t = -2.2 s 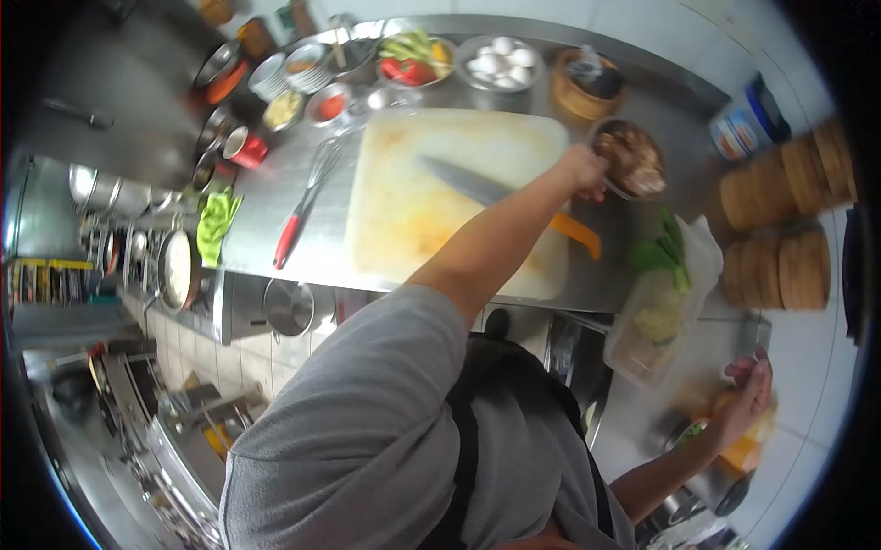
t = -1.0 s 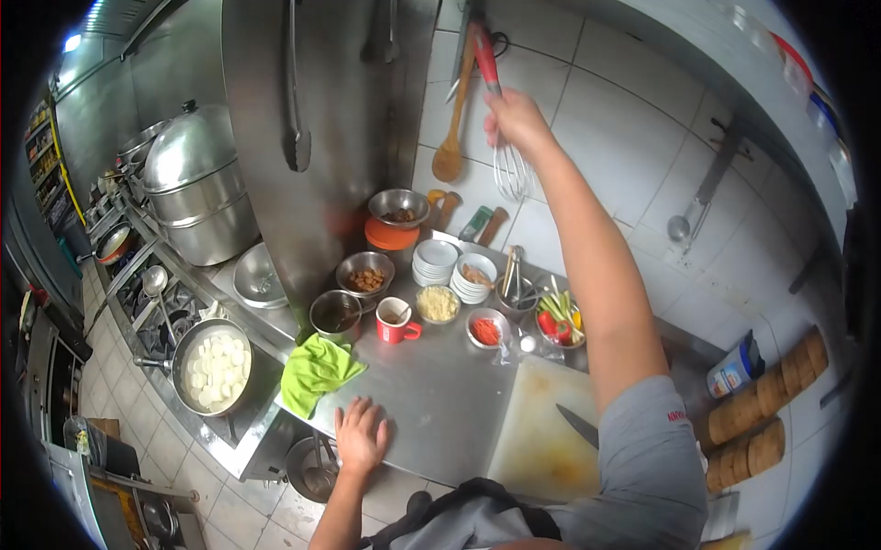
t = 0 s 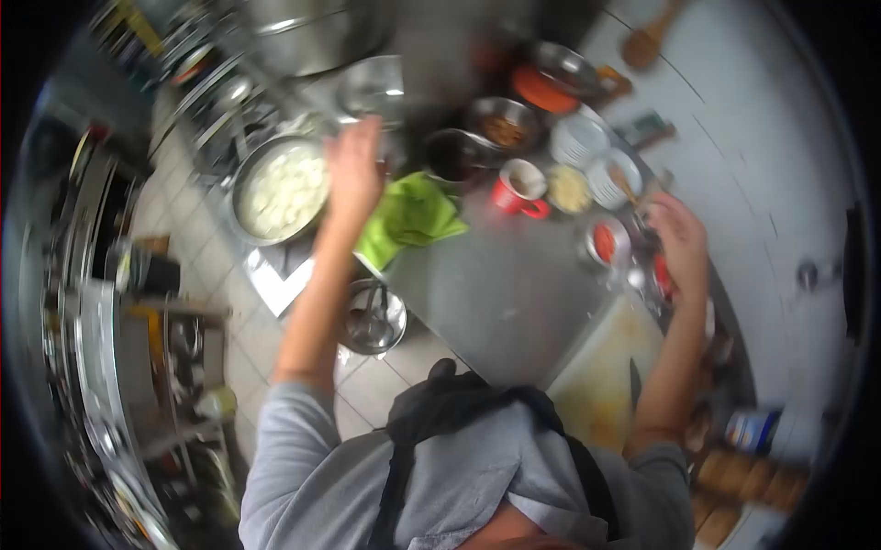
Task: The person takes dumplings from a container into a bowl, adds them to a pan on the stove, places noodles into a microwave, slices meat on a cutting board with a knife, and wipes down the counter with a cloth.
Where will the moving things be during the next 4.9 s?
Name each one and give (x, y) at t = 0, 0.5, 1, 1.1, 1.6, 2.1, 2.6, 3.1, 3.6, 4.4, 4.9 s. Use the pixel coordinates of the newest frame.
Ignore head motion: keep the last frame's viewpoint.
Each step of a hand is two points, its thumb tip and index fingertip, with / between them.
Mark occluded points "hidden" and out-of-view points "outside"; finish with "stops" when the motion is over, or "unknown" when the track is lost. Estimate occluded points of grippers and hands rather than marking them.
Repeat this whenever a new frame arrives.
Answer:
single white egg: (636, 278) (636, 278) (668, 286) (677, 289) (742, 308) (757, 405) (725, 431) (700, 449) stops
clear plastic wrapper: (617, 280) (617, 280) (602, 272) (601, 260) (759, 297) hidden hidden hidden hidden hidden hidden
large steel mixing bowl: (372, 91) (355, 91) (337, 92) (329, 90) (607, 255) (755, 410) (724, 442) (704, 457) stops
bok choy: (668, 484) (668, 484) (668, 484) (668, 484) (668, 484) (668, 484) (668, 484) (683, 479) (664, 386) (652, 350) (652, 350)
bag of noodles: (639, 520) (639, 520) (639, 520) (639, 520) (639, 520) (639, 520) (639, 520) (655, 523) (694, 400) (671, 407) (677, 389)
orange-handled knife: (635, 382) (635, 382) (635, 382) (635, 382) (635, 382) (635, 382) (635, 382) (635, 382) (635, 382) (622, 456) (626, 474)
left hand: (382, 155)/(376, 121) (384, 122)/(388, 118) (346, 97)/(343, 89) (319, 108)/(316, 99) (566, 347)/(587, 343) (734, 423)/(738, 429) (713, 456)/(719, 457) (682, 486)/(690, 479) (684, 394)/(687, 381) (673, 424)/(683, 402) (702, 381)/(689, 370)
right hand: (655, 207)/(654, 192) (640, 294)/(664, 288) (602, 283)/(626, 264) (599, 273)/(614, 260) (727, 308)/(739, 300) (749, 495)/(759, 489) (649, 546)/(657, 543) (657, 526)/(664, 526) (691, 412)/(708, 406) (618, 505)/(625, 498) (599, 516)/(606, 514)

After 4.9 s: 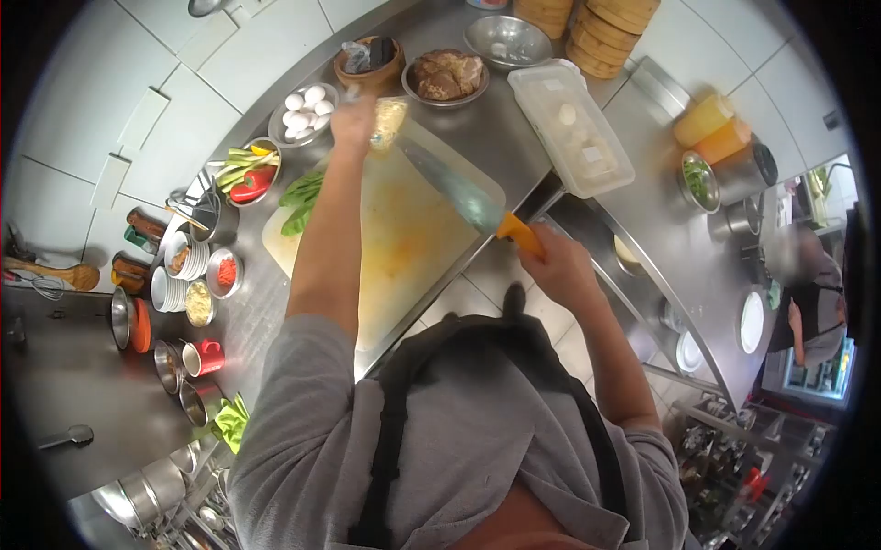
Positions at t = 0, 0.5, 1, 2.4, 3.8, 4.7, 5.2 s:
bag of noodles: (385, 122) (357, 116) (460, 105) hidden (406, 234) (380, 221) (380, 221)
orange-handled knife: (475, 203) (421, 157) stops
small steel bowl: hidden hidden hidden hidden (140, 390) (254, 456) (241, 379)
left hand: (364, 96)/(358, 112) (338, 66)/(339, 91) (449, 39)/(444, 66) unknown
right hand: (524, 256)/(530, 237) (674, 129)/(684, 98) unknown

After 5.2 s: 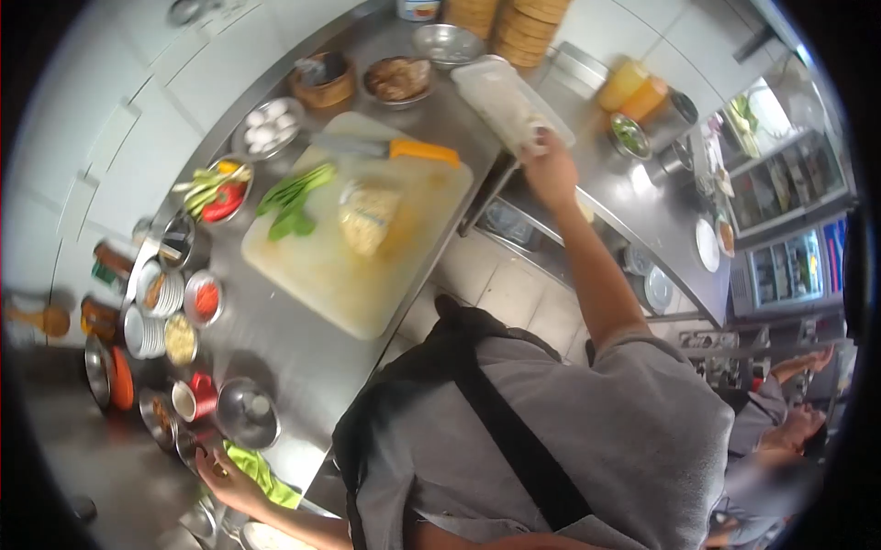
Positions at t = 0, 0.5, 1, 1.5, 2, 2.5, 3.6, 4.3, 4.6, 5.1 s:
clear plastic dumpling container: (511, 106) (518, 116) (487, 152) (333, 305) (339, 267) (328, 269) stops
clear plastic container lid: (511, 103) (516, 116) (486, 149) (334, 298) (341, 260) (344, 269) (370, 154) stops
left hand: (217, 449)/(199, 446) (287, 293)/(271, 284) (273, 384)/(240, 377) (242, 319)/(240, 323) (253, 231)/(244, 247) (283, 171)/(272, 190) (352, 283)/(333, 255) (370, 285)/(347, 270) (365, 285)/(350, 270) (341, 296)/(332, 275)
right hand: (511, 156)/(526, 142) (560, 144)/(546, 146) (594, 177)/(578, 170) (400, 334)/(393, 344) (420, 258)/(429, 250) (409, 250)/(408, 240) (357, 230)/(346, 217) (361, 239)/(339, 233) (358, 233)/(339, 232) (381, 247)/(360, 249)

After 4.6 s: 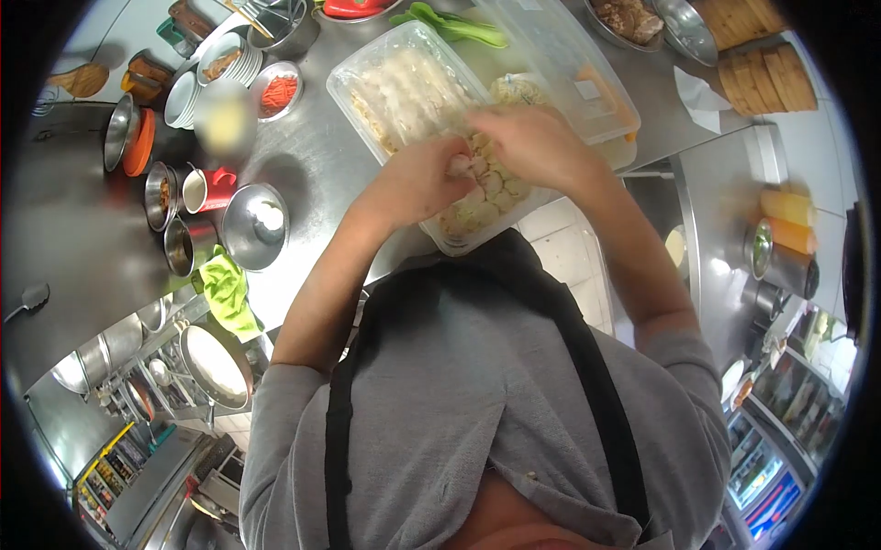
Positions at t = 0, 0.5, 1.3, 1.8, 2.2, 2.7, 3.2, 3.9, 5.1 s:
small steel bowl: (255, 227) (255, 227) (255, 227) (255, 227) (255, 227) (258, 267) (290, 399) (254, 478) (160, 419)
white dumpling: (460, 165) (448, 168) (392, 151) (354, 154) (232, 251) (253, 263) (283, 385) (253, 484) (160, 418)
pale yellow dumpling: hidden hidden (492, 140) (388, 127) (242, 235) (261, 243) (306, 386) (258, 473) (165, 422)
left hand: (472, 189)/(464, 160) (437, 183)/(442, 153) (407, 174)/(411, 132) (358, 183)/(344, 142) (228, 273)/(202, 263) (250, 296)/(258, 289) (279, 411)/(280, 401) (248, 500)/(253, 492) (183, 410)/(188, 408)
right hand: (501, 131)/(481, 115) (514, 162)/(489, 146) (503, 151)/(492, 149) (402, 144)/(390, 136) (259, 219)/(248, 198) (345, 326)/(339, 311) (291, 394)/(276, 384) (250, 480)/(245, 472) (156, 435)/(155, 426)

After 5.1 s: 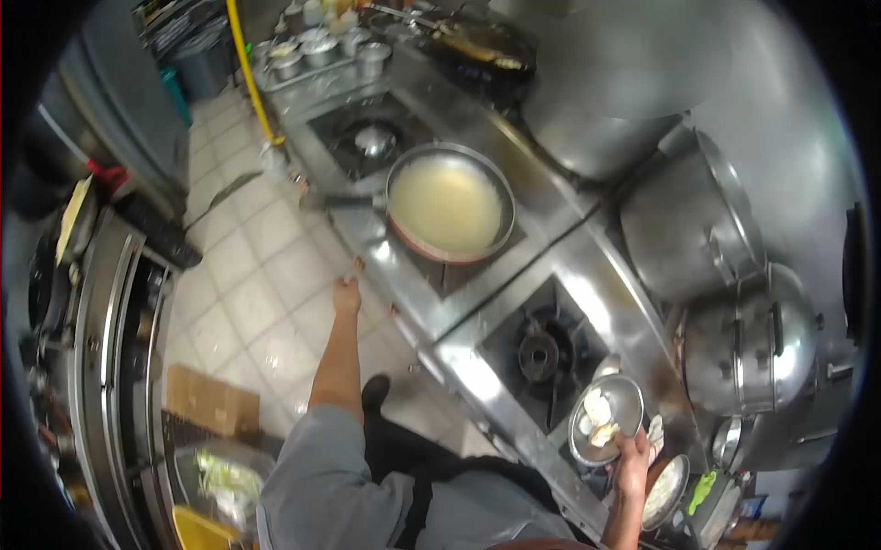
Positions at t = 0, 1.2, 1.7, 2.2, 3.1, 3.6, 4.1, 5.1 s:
small steel bowl: (606, 418) (520, 194) (485, 193) (532, 190) (657, 519) (735, 468) (739, 478) hidden
white dumpling: (596, 408) (499, 195) hidden hidden hidden hidden hidden hidden
pale yellow dumpling: (603, 433) (518, 209) hidden hidden hidden hidden hidden hidden
left hand: (353, 276)/(343, 277) (271, 393)/(272, 399) (308, 431)/(309, 437) (293, 403)/(290, 407) (656, 523)/(648, 525) (743, 497)/(739, 490) (698, 543)/(694, 540) (692, 529)/(706, 519)
right hand: (622, 435)/(620, 420) (525, 203)/(523, 213) (476, 170)/(490, 166) (560, 196)/(571, 188) outside outside outside (720, 541)/(716, 539)

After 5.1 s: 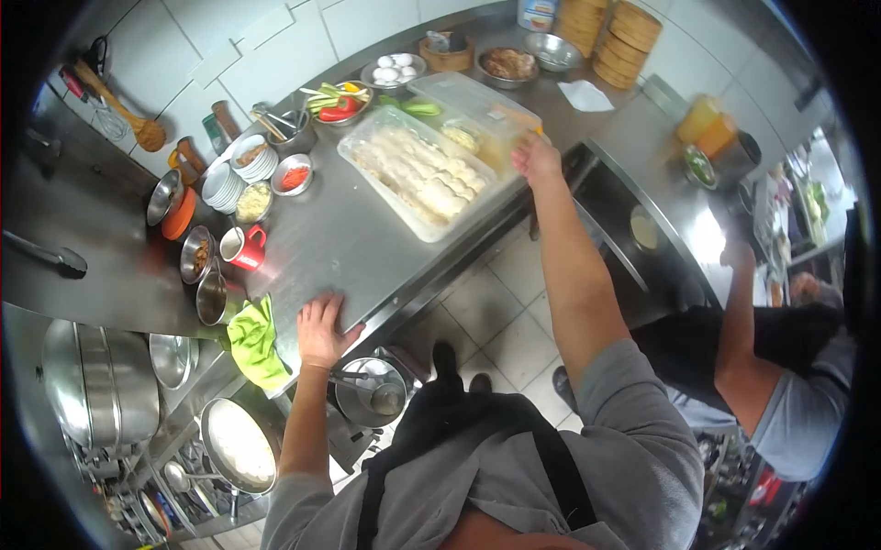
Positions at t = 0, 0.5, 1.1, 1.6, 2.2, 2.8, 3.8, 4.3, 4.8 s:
bag of noodles: (461, 136) (461, 136) (461, 136) (461, 136) (461, 136) (441, 131) (434, 145) stops
clear plastic dumpling container: (416, 172) (416, 172) (416, 172) (415, 169) (363, 229) (354, 251) (351, 242) (354, 252) (382, 188)
clear plastic container lid: (478, 114) (477, 92) (412, 165) (417, 161) (362, 223) (355, 248) (352, 237) (355, 248) (383, 184)
left hand: (359, 328)/(339, 297) (328, 247)/(308, 231) (353, 133)/(347, 129) (353, 129)/(352, 131) (292, 203)/(292, 205) (286, 215)/(280, 209) (284, 217)/(273, 207) (286, 230)/(282, 240) (278, 179)/(282, 176)
right hand: (524, 128)/(519, 137) (529, 130)/(524, 133) (464, 205)/(466, 220) (467, 198)/(472, 219) (457, 210)/(471, 218) (433, 136)/(453, 121) (420, 251)/(434, 269) (406, 290)/(405, 285) (466, 219)/(451, 220)

